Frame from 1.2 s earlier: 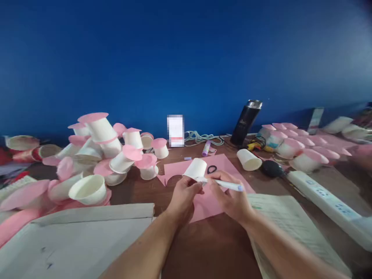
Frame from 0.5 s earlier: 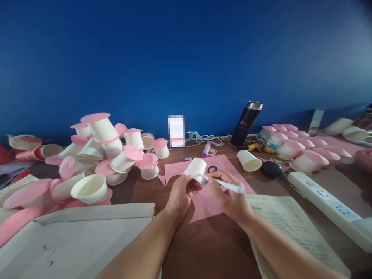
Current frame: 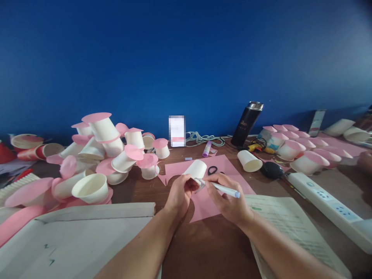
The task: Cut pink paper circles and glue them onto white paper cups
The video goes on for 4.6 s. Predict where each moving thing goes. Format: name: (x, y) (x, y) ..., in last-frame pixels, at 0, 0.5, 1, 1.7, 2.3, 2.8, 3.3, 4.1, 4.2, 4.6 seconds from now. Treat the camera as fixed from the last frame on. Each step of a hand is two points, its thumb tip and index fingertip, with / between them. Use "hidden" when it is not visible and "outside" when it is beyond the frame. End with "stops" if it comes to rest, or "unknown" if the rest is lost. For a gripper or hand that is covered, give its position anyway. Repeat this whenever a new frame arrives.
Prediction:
left hand: (191, 175)/(193, 177) (189, 173)/(190, 173) (187, 172)/(189, 173) (185, 173)/(186, 174) (186, 171)/(188, 171) (195, 172)/(196, 174) (197, 172)/(197, 178) (201, 180)/(201, 188) stops

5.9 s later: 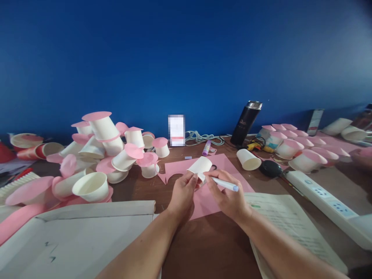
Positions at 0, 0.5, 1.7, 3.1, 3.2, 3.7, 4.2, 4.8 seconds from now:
white marker pen with lavender end: (221, 182) (223, 182) (222, 180) (228, 171) (227, 171) (226, 169) (225, 182) (223, 183)
left hand: (201, 173)/(202, 182) (199, 173)/(202, 180) (195, 172)/(199, 176) (192, 172)/(194, 175) (192, 173)/(195, 176) (196, 172)/(200, 177) (198, 172)/(198, 173) (201, 175)/(201, 177)
right hand: (209, 177)/(205, 174) (209, 177)/(206, 174) (209, 177)/(206, 175) (217, 165)/(216, 156) (217, 166)/(216, 156) (215, 166)/(216, 157) (214, 174)/(208, 163) (209, 177)/(202, 174)

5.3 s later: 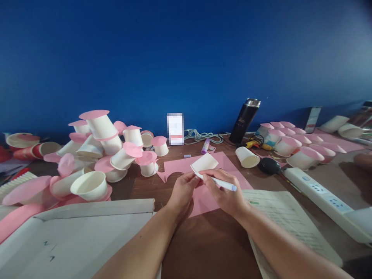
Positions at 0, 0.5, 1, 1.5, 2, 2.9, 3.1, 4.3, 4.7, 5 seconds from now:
left hand: (205, 176)/(208, 173) (202, 173)/(205, 175) (200, 173)/(202, 177) (198, 171)/(201, 178) (195, 171)/(198, 178) (197, 172)/(201, 177) (197, 174)/(200, 180) (197, 174)/(199, 182) stops

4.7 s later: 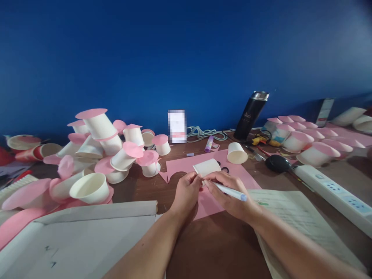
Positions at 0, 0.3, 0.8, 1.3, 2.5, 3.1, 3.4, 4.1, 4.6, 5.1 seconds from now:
white paper cup: (207, 168) (208, 168) (204, 167) (204, 163) (200, 162) stops
white marker pen with lavender end: (226, 190) (225, 188) (229, 183) (226, 187) (228, 183) (229, 185) (228, 185) (225, 184) (226, 181) (229, 173)
left hand: (202, 174)/(203, 183) (203, 174)/(202, 184) (201, 172)/(204, 180) (203, 172)/(207, 176) (196, 169)/(198, 171) (191, 169)/(192, 170) unknown
right hand: (207, 183)/(203, 181) (208, 182)/(203, 181) (211, 175)/(208, 177) (209, 177)/(206, 178) (211, 176)/(212, 175) (212, 176)/(212, 174) (212, 178)/(212, 174) (209, 177)/(209, 175) (210, 176)/(210, 174) (213, 171)/(211, 169)

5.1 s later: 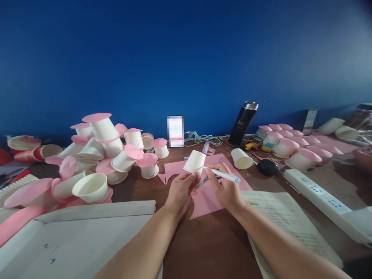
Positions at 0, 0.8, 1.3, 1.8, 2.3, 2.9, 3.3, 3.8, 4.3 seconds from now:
white paper cup: (195, 162) (196, 161) (194, 163) (197, 165) (197, 166) (198, 166) stops
white marker pen with lavender end: (222, 174) (214, 183) (220, 177) (222, 179) (220, 183) (221, 183) (218, 186) (218, 185) (221, 183)
left hand: (199, 172)/(198, 173) (195, 171)/(194, 172) (195, 170)/(196, 173) (193, 170)/(195, 174) (194, 170)/(194, 176) (191, 169)/(192, 172) (200, 173)/(198, 177) stops
right hand: (208, 172)/(207, 170) (203, 180)/(202, 177) (207, 174)/(206, 172) (206, 177)/(205, 175) stops

